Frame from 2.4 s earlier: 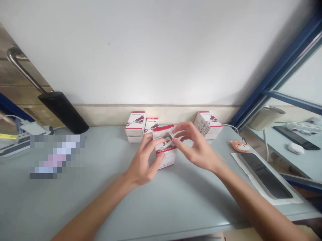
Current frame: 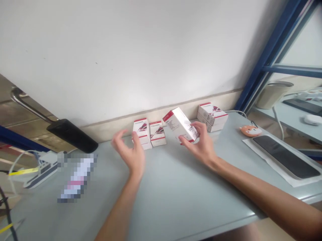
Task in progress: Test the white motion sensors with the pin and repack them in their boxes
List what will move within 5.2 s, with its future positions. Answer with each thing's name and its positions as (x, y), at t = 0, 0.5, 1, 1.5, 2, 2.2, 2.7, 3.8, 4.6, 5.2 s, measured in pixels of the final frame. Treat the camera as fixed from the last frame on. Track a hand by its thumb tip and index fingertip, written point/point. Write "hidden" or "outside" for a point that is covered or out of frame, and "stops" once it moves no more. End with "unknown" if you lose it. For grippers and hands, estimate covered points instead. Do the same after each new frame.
white and red sensor box: (180, 126) (155, 127) (155, 125) stops
white and red sensor box: (213, 113) (213, 113) (207, 111) (181, 133) (187, 144) (189, 148) (177, 148) (180, 147) (176, 142) (172, 141)
white motion sensor: hidden hidden hidden hidden hidden hidden hidden (182, 144) (176, 140) (174, 140)
clear plastic bag: hidden hidden hidden hidden hidden hidden hidden (182, 143) (177, 139) (175, 139)
small white mounting bracket: hidden hidden hidden hidden hidden hidden (178, 153) hidden (181, 143) (183, 140)
left hand: (137, 132)/(131, 130) (138, 137)/(131, 130) (146, 141)/(132, 131) (179, 141)/(166, 127) (185, 153)/(178, 135) (183, 154)/(192, 150) (184, 155)/(175, 151) (182, 153)/(175, 154) (176, 150)/(180, 143) (174, 148)/(174, 135)
right hand: (179, 138)/(187, 125) (161, 144)/(154, 140) (206, 113)/(212, 104) (191, 131)/(181, 129) (195, 126)/(188, 128) (188, 127)/(183, 131) (188, 149)/(185, 144) (194, 128)/(192, 128) (191, 139)/(187, 140) (187, 141)/(186, 140)

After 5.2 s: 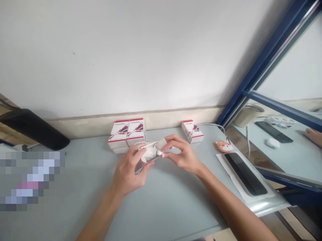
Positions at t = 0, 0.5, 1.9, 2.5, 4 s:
white and red sensor box: (147, 155) (142, 157) (157, 155) (150, 163) (140, 165)
white motion sensor: (149, 154) (147, 154) (160, 152) (155, 157) (165, 146)
clear plastic bag: (150, 153) (149, 152) (165, 151) (157, 155) (168, 143)
small white mounting bracket: (159, 153) (170, 146) hidden hidden hidden
left hand: (149, 160)/(148, 151) (147, 161)/(145, 153) (154, 162)/(157, 149) (148, 166)/(156, 146) (137, 167)/(141, 147)
right hand: (162, 155)/(162, 154) (178, 140)/(176, 142) (179, 145)/(173, 146) (165, 151)/(160, 151) (180, 132)/(181, 138)

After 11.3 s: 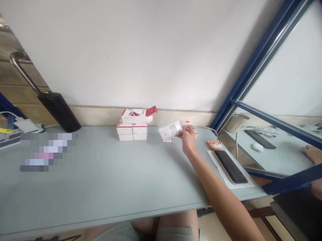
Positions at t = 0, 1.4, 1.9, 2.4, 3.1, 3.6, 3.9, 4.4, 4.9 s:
white motion sensor: (170, 131) (170, 131) (170, 131) (165, 134) (149, 143) (147, 146) (149, 149) (149, 153) (147, 153)
clear plastic bag: (172, 131) (172, 131) (172, 131) (167, 134) (172, 127) (161, 127) stops
right hand: (183, 126)/(183, 129) (182, 125)/(183, 129) (182, 125)/(183, 129) (176, 126)/(178, 131) (181, 119)/(182, 121) (166, 123)/(164, 121) (156, 135)/(160, 146) (179, 120)/(176, 124) (192, 116)/(191, 118)

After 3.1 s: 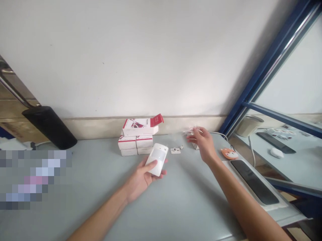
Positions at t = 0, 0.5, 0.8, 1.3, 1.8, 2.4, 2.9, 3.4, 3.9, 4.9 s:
white motion sensor: (156, 159) (155, 164) (158, 167) (159, 172) (156, 172) (158, 174) (157, 174) (157, 174) (157, 174) (156, 171)
clear plastic bag: (181, 137) (168, 137) stops
left hand: (157, 161)/(160, 155) (149, 159)/(159, 157) (153, 163)/(161, 159) (154, 164)/(164, 162) (152, 163)/(164, 169) (152, 168)/(164, 167) (152, 168)/(164, 167) (151, 168)/(164, 168) (152, 167)/(164, 168) (151, 164)/(163, 161)
right hand: (192, 127)/(192, 129) (174, 132)/(171, 131) (165, 149)/(171, 162) (189, 129)/(184, 132) (204, 123)/(201, 124) (205, 122)/(205, 127) (206, 121)/(208, 131) (205, 122)/(203, 125) (208, 121)/(207, 126) (193, 128)/(195, 133)

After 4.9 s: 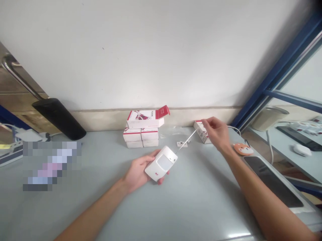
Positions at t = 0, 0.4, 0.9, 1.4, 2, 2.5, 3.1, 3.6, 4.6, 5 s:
white motion sensor: (161, 164) (159, 160) (157, 155) (155, 155) (159, 159) (159, 157) (166, 148) (163, 149) (160, 154) (157, 147)
clear plastic bag: (173, 132) (173, 132) (173, 132) (182, 129) (175, 137) (167, 137) (168, 137) (164, 140) (161, 151) (158, 147)
left hand: (156, 158)/(169, 154) (153, 154)/(164, 152) (150, 150)/(160, 149) (148, 151)/(156, 147) (153, 154)/(164, 151) (153, 152)/(162, 152) (159, 156)/(157, 140) (162, 155)/(160, 146) (165, 160)/(162, 151) (151, 143)/(155, 137)
right hand: (202, 120)/(204, 126) (174, 144)/(177, 151) (178, 138)/(175, 133) (196, 127)/(194, 128) (191, 132)/(189, 135) (184, 135)/(186, 130) (167, 156)/(170, 148) (165, 163)/(169, 157) (166, 167)/(167, 162) (174, 144)/(172, 140)

